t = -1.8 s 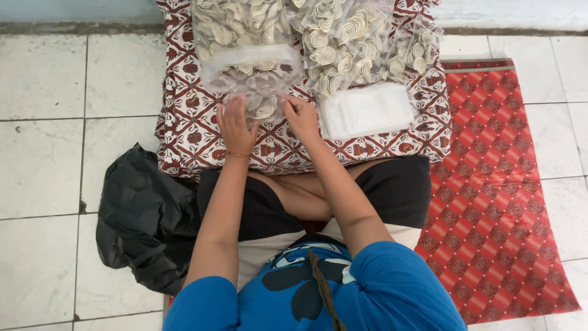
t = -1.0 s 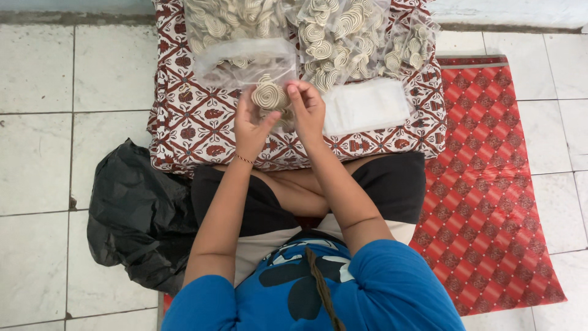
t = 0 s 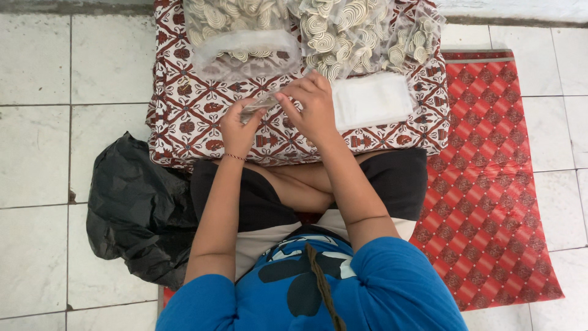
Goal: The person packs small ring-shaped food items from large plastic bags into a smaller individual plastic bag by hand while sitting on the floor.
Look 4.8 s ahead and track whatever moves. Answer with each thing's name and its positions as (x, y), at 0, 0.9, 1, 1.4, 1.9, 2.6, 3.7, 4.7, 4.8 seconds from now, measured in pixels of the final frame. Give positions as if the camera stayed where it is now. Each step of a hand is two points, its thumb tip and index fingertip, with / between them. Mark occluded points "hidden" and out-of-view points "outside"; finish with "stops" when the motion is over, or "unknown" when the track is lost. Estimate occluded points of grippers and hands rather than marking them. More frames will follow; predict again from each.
small clear bag of spiral snacks: (261, 106) (271, 114) (270, 115) (266, 125) (266, 125) (263, 122) (272, 125) (281, 112) (272, 109)
left hand: (266, 111)/(259, 104) (271, 116)/(270, 110) (271, 117)/(269, 107) (269, 115)/(268, 105) (268, 119)/(271, 115) (263, 111)/(262, 105) (265, 110)/(265, 100) (300, 139)/(268, 97) (289, 126)/(255, 92)
right hand: (276, 94)/(279, 93) (287, 111)/(291, 108) (287, 109)/(291, 107) (287, 92)/(269, 90) (280, 108)/(269, 108) (270, 104)/(274, 76) (279, 110)/(281, 104) (299, 103)/(285, 83) (290, 107)/(284, 91)

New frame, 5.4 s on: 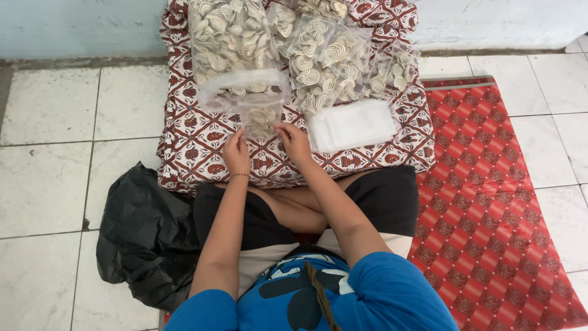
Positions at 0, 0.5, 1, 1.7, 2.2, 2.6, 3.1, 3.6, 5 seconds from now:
small clear bag of spiral snacks: (261, 120) (270, 130) (265, 116) (257, 127) (230, 131) (236, 131) (236, 130) (236, 130) (231, 128)
single spiral snack: hidden hidden hidden hidden hidden hidden hidden (266, 92) (274, 113)
left hand: (243, 138)/(243, 131) (248, 132)/(251, 126) (252, 126)/(254, 122) (274, 137)/(256, 114) (221, 145)/(219, 121) (238, 144)/(227, 124) (239, 144)/(227, 124) (240, 144)/(228, 124) (234, 138)/(219, 122)
right hand: (276, 131)/(275, 128) (279, 126)/(276, 120) (276, 120)/(275, 118) (272, 127)/(268, 123) (275, 126)/(269, 115) (274, 116)/(271, 108) (268, 91)/(270, 95) (259, 92)/(264, 93) (277, 119)/(278, 116)

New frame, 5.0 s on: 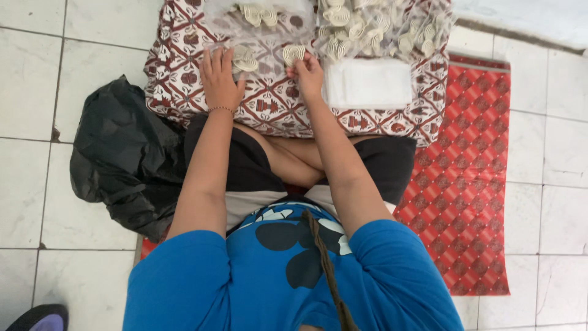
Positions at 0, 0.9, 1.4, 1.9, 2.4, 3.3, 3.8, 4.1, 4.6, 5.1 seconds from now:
small clear bag of spiral snacks: (243, 60) (250, 60) (254, 57) (256, 54) (260, 56) (256, 64) (292, 46) (306, 62) (319, 84) (317, 89)
single spiral snack: (293, 53) (287, 51) (282, 57) (280, 58) (276, 61) (274, 67) hidden hidden hidden hidden
left hand: (245, 73)/(231, 50) (256, 79)/(241, 48) (258, 78)/(241, 50) (258, 78)/(243, 49) (269, 72)/(253, 37) (269, 73)/(271, 57) (284, 37)/(280, 23) (291, 45)/(303, 34) (314, 65)/(324, 37) (319, 75)/(320, 69)
right hand: (295, 60)/(296, 57) (291, 61)/(292, 61) (286, 64)/(290, 61) (289, 61)/(287, 57) (283, 63)/(287, 61) (286, 66)/(284, 61) (323, 26)/(316, 15) (335, 31)/(333, 31) (339, 55)/(333, 55) (325, 70)/(329, 63)

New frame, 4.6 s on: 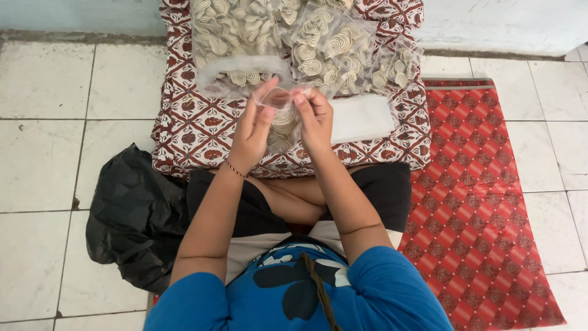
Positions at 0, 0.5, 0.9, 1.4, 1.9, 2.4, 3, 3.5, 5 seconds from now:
small clear bag of spiral snacks: (282, 121) (281, 126) (282, 134) (284, 136) (286, 141) (279, 137) (265, 128) (265, 120) (278, 47)
left hand: (269, 106)/(277, 82) (278, 114)/(279, 108) (280, 116)/(280, 110) (284, 123)/(281, 117) (283, 128)/(281, 126) (266, 116)/(272, 116) (234, 106)/(246, 107) (233, 108)/(241, 101) (263, 126)/(257, 115)
right hand: (297, 95)/(292, 95) (287, 109)/(290, 102) (286, 115)/(288, 110) (288, 123)/(289, 119) (285, 130)/(288, 125) (298, 118)/(298, 115) (280, 145)/(280, 130) (281, 140)/(292, 120) (308, 125)/(329, 107)

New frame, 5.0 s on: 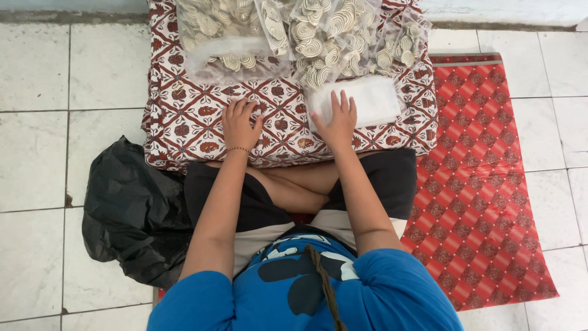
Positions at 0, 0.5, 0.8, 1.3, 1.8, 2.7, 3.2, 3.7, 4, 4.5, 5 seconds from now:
small clear bag of spiral snacks: (274, 28) (274, 28) (274, 28) (274, 28) (274, 28) (274, 28) outside (279, 13) stops
empty clear plastic bag: (354, 103) (347, 101) (328, 104) (293, 113) (280, 120) (298, 134) (298, 134) (298, 134) (287, 133) (280, 126) (267, 134)
filled packet of spiral snacks: (308, 24) (308, 24) (308, 24) (308, 24) (308, 24) (308, 24) outside outside outside stops
left hand: (262, 116)/(255, 103) (261, 116)/(255, 104) (263, 116)/(255, 102) (266, 127)/(276, 110) (253, 115)/(258, 108) (282, 92)/(265, 60) (294, 27)/(282, 10) (307, 45)/(301, 11) (312, 149)/(311, 114) (285, 127)/(270, 98) (260, 147)/(237, 117)
right hand: (311, 114)/(333, 94) (319, 109)/(322, 104) (304, 114)/(305, 113) (275, 130)/(277, 127) (276, 141)/(290, 101) (296, 75)/(307, 44) (301, 40)/(309, 19) (307, 43)/(312, 27) (308, 58)/(310, 53) (294, 131)/(296, 111) (319, 109)/(324, 91)

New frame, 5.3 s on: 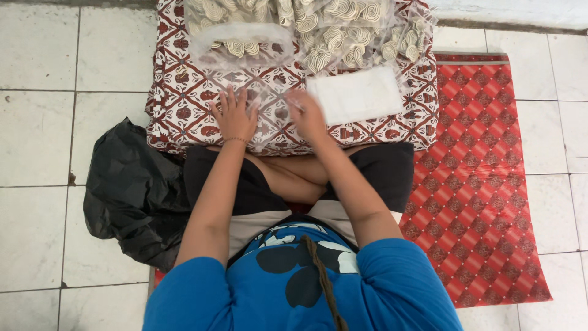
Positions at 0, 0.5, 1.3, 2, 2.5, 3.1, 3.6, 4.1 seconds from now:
empty clear plastic bag: (268, 115) (262, 102) (261, 101) (258, 97) (258, 97) (257, 89) stops
left hand: (257, 104)/(244, 90) (259, 109)/(254, 93) (257, 96)/(252, 87) (255, 98)/(252, 96) (255, 99)/(252, 98) (253, 99)/(249, 103) stops
right hand: (287, 103)/(282, 97) (255, 111)/(259, 105) (262, 86)/(261, 86) (260, 88)/(259, 91) (260, 96)/(261, 97) (254, 96)/(256, 94) (256, 96)/(255, 96) (250, 103)/(252, 98)

